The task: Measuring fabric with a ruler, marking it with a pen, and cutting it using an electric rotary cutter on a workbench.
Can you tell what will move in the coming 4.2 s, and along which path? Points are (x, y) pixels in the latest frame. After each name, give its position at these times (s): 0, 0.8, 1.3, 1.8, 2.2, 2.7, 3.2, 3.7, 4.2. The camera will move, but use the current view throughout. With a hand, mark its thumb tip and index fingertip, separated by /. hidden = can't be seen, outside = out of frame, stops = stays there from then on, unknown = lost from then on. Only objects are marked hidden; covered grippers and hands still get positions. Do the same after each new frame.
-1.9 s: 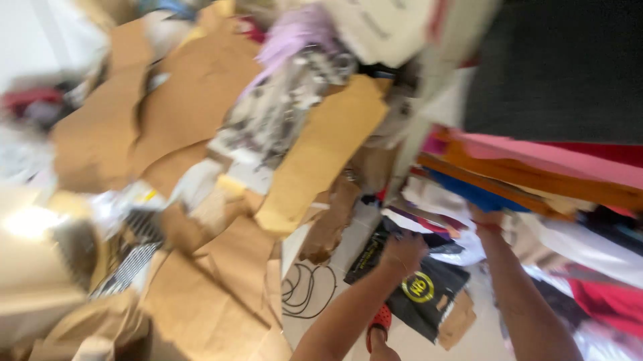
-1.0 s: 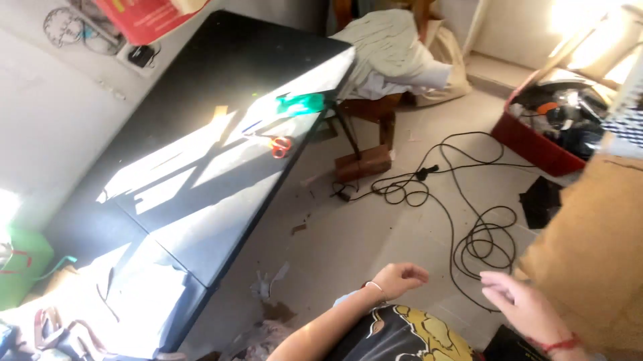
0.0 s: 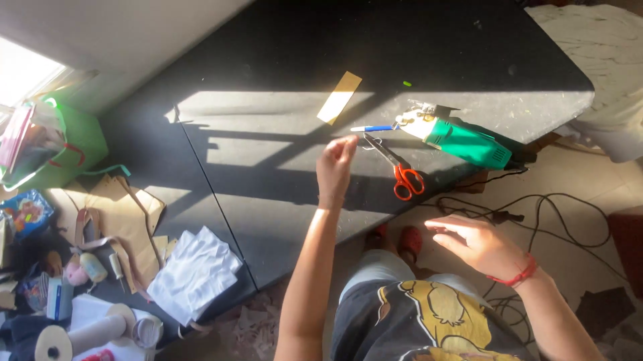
green and cream electric rotary cutter: (454, 136) (454, 136) (454, 136) (454, 136) (454, 136) (445, 133) (429, 191) (330, 350) outside
small tan cardboard strip: (340, 97) (485, 127) outside hidden hidden hidden hidden hidden hidden
left hand: (351, 140)/(353, 137) (471, 149)/(454, 143) outside outside (589, 255)/(590, 246) (435, 205)/(434, 193) (455, 201)/(437, 175) outside/(325, 330) outside
right hand: (439, 238)/(430, 225) (483, 203)/(486, 181) outside outside (560, 236)/(552, 222) (451, 153)/(460, 121) (443, 200)/(445, 167) outside/(320, 339) outside

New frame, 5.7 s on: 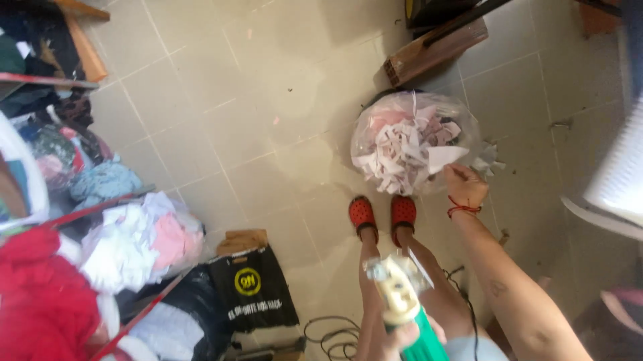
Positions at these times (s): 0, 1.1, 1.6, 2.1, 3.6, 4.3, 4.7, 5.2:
green and cream electric rotary cutter: (410, 319) hidden hidden hidden outside hidden hidden hidden

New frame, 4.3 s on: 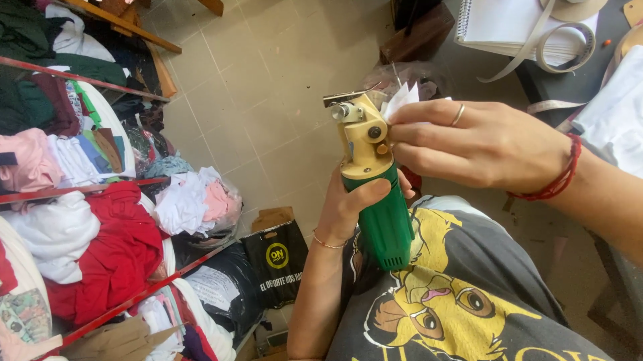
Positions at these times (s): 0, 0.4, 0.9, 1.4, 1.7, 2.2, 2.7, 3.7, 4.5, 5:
green and cream electric rotary cutter: (372, 180) (371, 181) (379, 177) (369, 172) (369, 171) (366, 168) (370, 170) (367, 165) (371, 167) (374, 168)
white fabric scrap: (404, 102) (409, 125) (402, 98) (423, 79) (398, 84) (398, 81) (397, 91) (401, 122) (399, 122) (401, 102)
left hand: (389, 183)/(402, 182) (393, 184)/(399, 175) (401, 180)/(405, 173) (388, 179)/(406, 168) (389, 175)/(403, 165) (384, 171)/(402, 165) (389, 171)/(403, 165) (384, 167)/(394, 153) (393, 170)/(407, 171) (396, 177)/(409, 169)
right hand: (418, 159)/(395, 147) (394, 127)/(404, 112) (402, 94)/(393, 69) (422, 87)/(443, 81) (400, 108)/(407, 99) (400, 104)/(410, 88) (393, 115)/(393, 106) (402, 136)/(394, 114) (399, 104)/(403, 116) (403, 99)/(412, 101)

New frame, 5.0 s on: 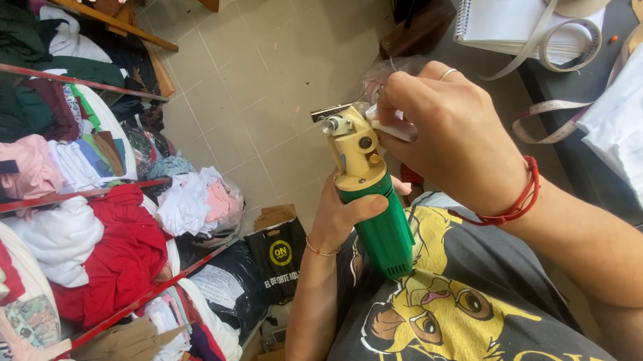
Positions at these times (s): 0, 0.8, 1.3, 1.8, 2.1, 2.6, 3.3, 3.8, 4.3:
green and cream electric rotary cutter: (366, 191) (358, 189) (359, 182) (355, 178) (352, 176) (360, 182) (387, 144) hidden hidden
white fabric scrap: (392, 122) (428, 105) (443, 90) (419, 122) (413, 127) (400, 131) (431, 132) hidden hidden
left hand: (387, 201)/(402, 190) (374, 200)/(396, 186) (375, 189)/(390, 178) (369, 175)/(384, 168) (360, 181)/(372, 153) (361, 184)/(378, 159) (390, 146)/(401, 120) unknown
right hand: (395, 118)/(403, 122) (433, 102)/(448, 100) (452, 86)/(467, 90) (427, 113)/(441, 108) (425, 120)/(442, 110) (407, 123)/(413, 127) outside outside outside

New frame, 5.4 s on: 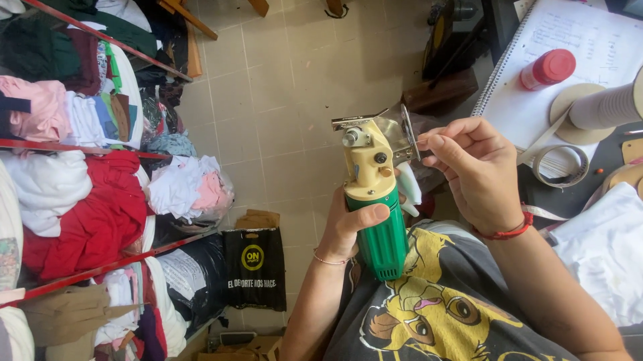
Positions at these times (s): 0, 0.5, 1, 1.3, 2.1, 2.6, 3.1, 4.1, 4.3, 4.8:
green and cream electric rotary cutter: (374, 197) (376, 198) (376, 196) (377, 195) (372, 190) (369, 190) (373, 190) (368, 185) stops
white fabric scrap: (408, 187) (412, 189) (411, 187) (412, 186) (407, 181) (407, 176) (406, 173) (399, 163) (397, 162) (403, 163)
thin sewing pin: (414, 148) (417, 149) (416, 135) (420, 130) (404, 152) (421, 197) (414, 177) (415, 172) (430, 170) (428, 170)
left hand: (391, 214)/(396, 171) (392, 215)/(398, 173) (386, 210)/(398, 176) (387, 208)/(400, 177) (383, 202)/(397, 172) (377, 200)/(390, 181) (381, 200)/(393, 179) (380, 182)/(387, 173) (378, 183)/(383, 172) (381, 180)/(384, 158)
right hand: (435, 137)/(444, 132) (422, 142)/(425, 145) (425, 135)/(435, 131) (429, 130)/(459, 114) (412, 156)/(430, 172) (426, 184)/(417, 169) (421, 182)/(418, 177) (416, 168)/(416, 159) (431, 160)/(430, 152) (431, 157)/(429, 148)

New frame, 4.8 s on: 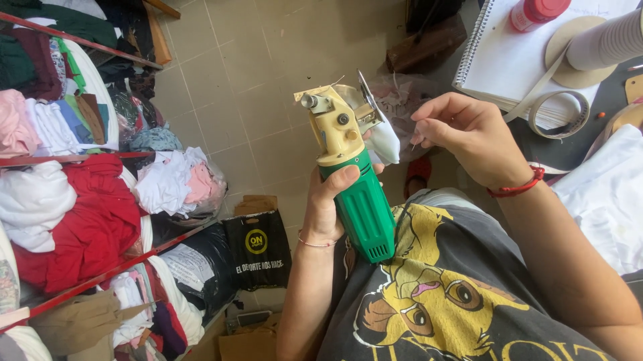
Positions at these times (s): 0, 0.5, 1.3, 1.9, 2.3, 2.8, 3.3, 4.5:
green and cream electric rotary cutter: (346, 170) (353, 166) (358, 170) (479, 209) outside outside outside outside
white fabric scrap: (384, 141) (393, 138) (397, 144) (529, 229) outside outside outside outside
thin sewing pin: (415, 143) (543, 125) hidden hidden hidden hidden hidden hidden
left hand: (359, 166)/(362, 136) (361, 169)/(368, 134) (367, 171)/(378, 136) (496, 227)/(487, 190) outside outside outside (587, 140)/(594, 140)
right hand: (417, 128)/(414, 118) (552, 124)/(557, 122) (395, 161)/(403, 128) (555, 240)/(555, 234) outside outside outside outside

